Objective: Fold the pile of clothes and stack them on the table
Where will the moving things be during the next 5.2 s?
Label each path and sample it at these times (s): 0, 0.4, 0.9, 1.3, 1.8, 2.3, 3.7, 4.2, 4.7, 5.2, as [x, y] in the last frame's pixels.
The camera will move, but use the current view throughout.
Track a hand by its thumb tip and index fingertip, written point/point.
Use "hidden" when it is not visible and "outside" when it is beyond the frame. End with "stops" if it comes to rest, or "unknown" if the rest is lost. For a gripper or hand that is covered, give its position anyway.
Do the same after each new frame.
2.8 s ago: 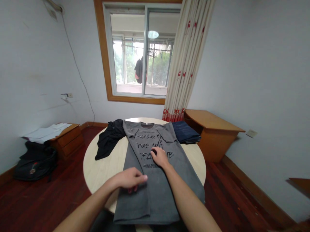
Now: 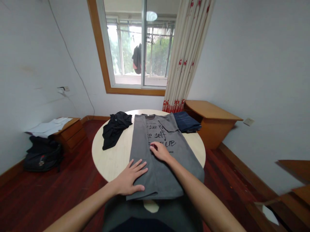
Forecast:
gray printed T-shirt: [159, 147] [158, 149] [158, 147] [159, 148] [157, 148] [155, 144] [153, 145] [151, 146] [151, 139] [152, 148]
left hand: [144, 190]/[149, 169] [143, 196]/[144, 192] [152, 180]/[154, 168] unknown
right hand: [151, 148]/[149, 145] [148, 172]/[145, 170] [177, 157]/[177, 154] [194, 165]/[202, 160] [180, 162]/[177, 157] [174, 131]/[174, 131] [154, 123]/[154, 120] [153, 121]/[155, 118] unknown

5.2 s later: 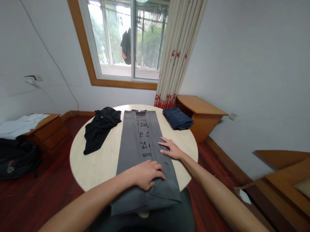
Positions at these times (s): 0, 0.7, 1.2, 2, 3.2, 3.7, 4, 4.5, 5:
gray printed T-shirt: [143, 150] [144, 151] [144, 150] [145, 150] [142, 130] [142, 134] [142, 138] [143, 153] [142, 154]
left hand: [155, 184]/[165, 181] [160, 196]/[167, 196] [175, 215]/[179, 194] [119, 156]/[127, 152] [127, 130]/[125, 133] [122, 146]/[121, 140] [123, 152]/[121, 146] [123, 138]/[118, 138] unknown
right hand: [160, 151]/[158, 142] [163, 156]/[161, 149] [163, 153]/[160, 146] [167, 149]/[161, 145] [157, 132]/[161, 135] [164, 141]/[166, 141] [164, 146]/[169, 147] [156, 135]/[160, 140] [153, 126]/[154, 127]

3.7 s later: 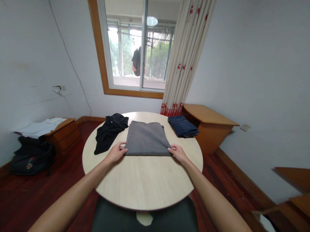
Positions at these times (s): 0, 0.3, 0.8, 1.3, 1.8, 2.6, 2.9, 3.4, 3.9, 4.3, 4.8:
gray printed T-shirt: [147, 139] [146, 143] [147, 158] [146, 159] [146, 156] [145, 160] [145, 157] [146, 158] [146, 149] [146, 141] [147, 139]
left hand: [128, 149]/[127, 144] [128, 154]/[127, 150] [129, 142]/[125, 142] unknown
right hand: [167, 148]/[170, 148] [167, 152]/[172, 153] [160, 141]/[163, 147] [157, 133]/[159, 134] [163, 132]/[164, 130] [158, 133]/[159, 133] [160, 131]/[160, 130] [164, 145]/[168, 142] [162, 138]/[163, 135] [163, 132]/[164, 133] [168, 149]/[167, 142]

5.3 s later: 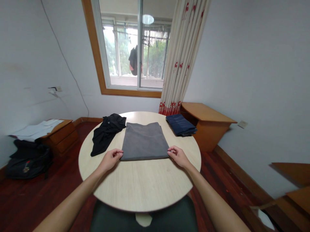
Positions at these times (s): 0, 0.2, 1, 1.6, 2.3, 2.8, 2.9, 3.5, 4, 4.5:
gray printed T-shirt: [144, 142] [144, 143] [146, 161] [146, 162] [145, 160] [145, 159] [145, 160] [146, 158] [146, 142] [145, 142]
left hand: [124, 155]/[123, 154] [123, 159]/[122, 160] [131, 133]/[128, 133] [129, 130]/[126, 128] [132, 130]/[132, 129] [133, 136]/[130, 132] [130, 136]/[127, 132] [127, 146]/[126, 138] [144, 139]/[144, 135] [141, 141]/[138, 136]
right hand: [168, 153]/[169, 152] [168, 154]/[170, 154] [158, 132]/[160, 130] [161, 132]/[162, 129] [157, 134]/[157, 128] [153, 137]/[155, 132] [155, 136]/[158, 132] [163, 144]/[163, 138] [152, 136]/[152, 131] [155, 138]/[158, 133]

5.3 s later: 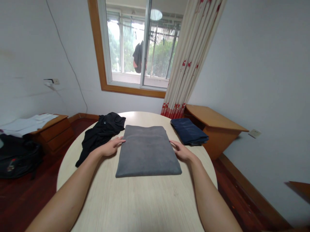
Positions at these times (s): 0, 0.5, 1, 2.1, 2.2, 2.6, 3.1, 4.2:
gray printed T-shirt: [147, 151] [148, 149] [147, 137] [148, 152] stops
left hand: [121, 149]/[126, 141] [123, 150]/[130, 150] [128, 135]/[128, 136] unknown
right hand: [172, 150]/[168, 141] [170, 152]/[168, 149] [168, 139]/[168, 143] [168, 141]/[169, 146] [167, 140]/[169, 146] [170, 137]/[170, 141] [166, 142]/[165, 139] [151, 146]/[153, 139]

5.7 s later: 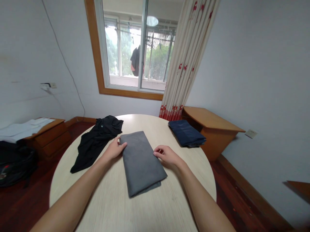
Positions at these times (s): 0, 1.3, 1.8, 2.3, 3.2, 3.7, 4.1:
gray printed T-shirt: [141, 162] [172, 143] [199, 124] [191, 130] [191, 133] stops
black garment: [96, 140] [96, 140] [96, 140] [96, 140] [97, 137] [101, 135] [108, 147]
left hand: [127, 143]/[122, 137] [143, 155]/[148, 152] [144, 155]/[146, 157] [145, 155]/[146, 159] [105, 140]/[102, 136] [112, 138]/[109, 139] [137, 152]/[137, 150]
right hand: [152, 154]/[153, 155] [189, 116]/[185, 117] [195, 100]/[196, 103] [173, 128]/[175, 126] [153, 149]/[155, 144] [153, 150]/[153, 146] [144, 142]/[140, 149]

